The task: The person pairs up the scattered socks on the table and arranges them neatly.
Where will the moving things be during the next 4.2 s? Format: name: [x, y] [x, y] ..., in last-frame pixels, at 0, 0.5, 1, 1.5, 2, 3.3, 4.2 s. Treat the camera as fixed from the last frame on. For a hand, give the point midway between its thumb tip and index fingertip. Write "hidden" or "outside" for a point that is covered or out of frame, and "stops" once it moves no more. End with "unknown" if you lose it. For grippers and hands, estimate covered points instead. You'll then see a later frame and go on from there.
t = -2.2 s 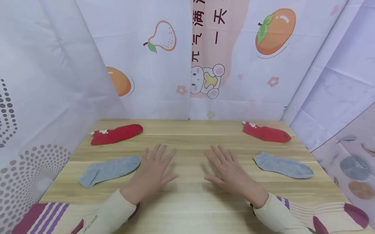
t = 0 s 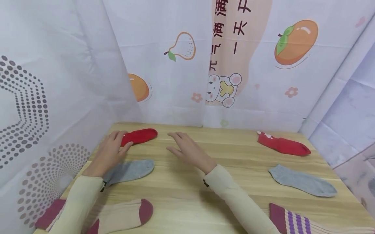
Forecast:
red sock with white bunny decoration: [136, 136] [136, 136] [133, 138] [133, 137] [138, 144] [138, 147] [145, 141]
left hand: [127, 139] [122, 138] [121, 141] [126, 152] [128, 158] [115, 145] [122, 142]
right hand: [166, 141] [158, 135] [152, 135] [148, 141] [152, 140] [160, 140] [169, 135]

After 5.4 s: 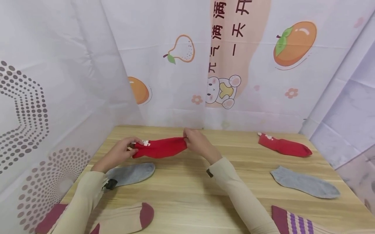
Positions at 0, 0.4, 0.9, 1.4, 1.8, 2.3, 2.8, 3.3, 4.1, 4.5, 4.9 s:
red sock with white bunny decoration: [160, 148] [165, 152] [173, 157] [187, 167] [198, 176] [212, 191] [215, 206] [215, 211] [217, 212] [223, 207] [223, 207]
left hand: [137, 149] [142, 152] [150, 156] [161, 164] [169, 174] [180, 186] [185, 200] [185, 208] [184, 200] [185, 191] [194, 180]
right hand: [183, 140] [189, 144] [199, 149] [213, 159] [223, 170] [238, 185] [241, 198] [241, 201] [240, 199] [244, 189] [262, 176]

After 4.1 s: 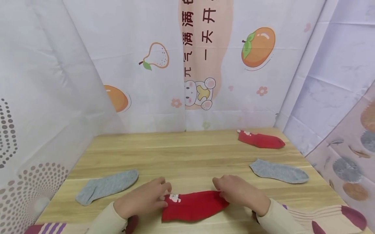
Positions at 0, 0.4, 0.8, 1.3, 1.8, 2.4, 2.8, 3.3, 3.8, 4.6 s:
red sock with white bunny decoration: [261, 140] [261, 140] [261, 140] [261, 140] [261, 140] [262, 141] [260, 141] [258, 149] [258, 147] [250, 139]
left hand: [167, 202] [168, 193] [176, 181] [204, 157] [231, 144] [249, 140] [246, 142] [242, 143] [240, 144] [230, 136]
right hand: [221, 194] [224, 184] [240, 170] [257, 154] [279, 147] [278, 145] [276, 145] [275, 150] [279, 146] [273, 138]

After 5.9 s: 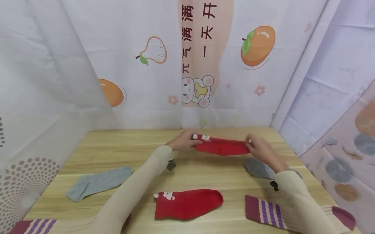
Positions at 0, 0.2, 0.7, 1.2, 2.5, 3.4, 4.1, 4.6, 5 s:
red sock with white bunny decoration: [187, 205] [187, 205] [187, 205] [187, 205] [187, 205] [187, 205] [190, 221] [190, 214] [189, 205]
red sock with white bunny decoration: [221, 146] [218, 148] [211, 154] [207, 157] [189, 190] [193, 200] [192, 201] [190, 194] [190, 186]
left hand: [200, 142] [196, 143] [188, 149] [181, 155] [160, 188] [184, 200] [183, 225] [185, 215] [185, 204]
right hand: [246, 145] [244, 147] [237, 151] [233, 153] [217, 182] [212, 190] [202, 217] [203, 211] [204, 199]

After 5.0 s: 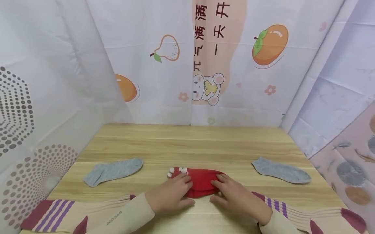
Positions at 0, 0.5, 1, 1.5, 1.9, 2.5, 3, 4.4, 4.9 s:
red sock with white bunny decoration: [198, 194] [200, 184] [201, 176] [199, 170] [198, 164] [198, 152] [198, 145] [192, 141] [192, 141]
red sock with white bunny decoration: [197, 180] [200, 171] [200, 164] [199, 159] [198, 154] [199, 145] [199, 138] [196, 134] [196, 134]
left hand: [192, 197] [192, 186] [192, 178] [192, 172] [192, 166] [194, 154] [194, 145] [181, 142] [158, 152]
right hand: [210, 192] [211, 182] [211, 179] [209, 172] [209, 165] [205, 154] [204, 147] [190, 144] [170, 151]

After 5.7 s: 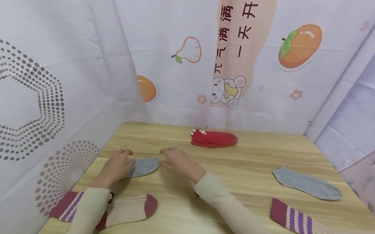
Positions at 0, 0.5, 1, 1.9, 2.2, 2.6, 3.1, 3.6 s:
gray ankle sock: [138, 168] [130, 168] [131, 170] [135, 172] [139, 170] [150, 165] [166, 166] [180, 169]
left hand: [131, 159] [117, 164] [116, 169] [121, 171] [123, 168] [130, 167] [142, 167] [154, 171]
right hand: [158, 159] [155, 167] [159, 169] [163, 168] [163, 161] [172, 161] [185, 162] [198, 165]

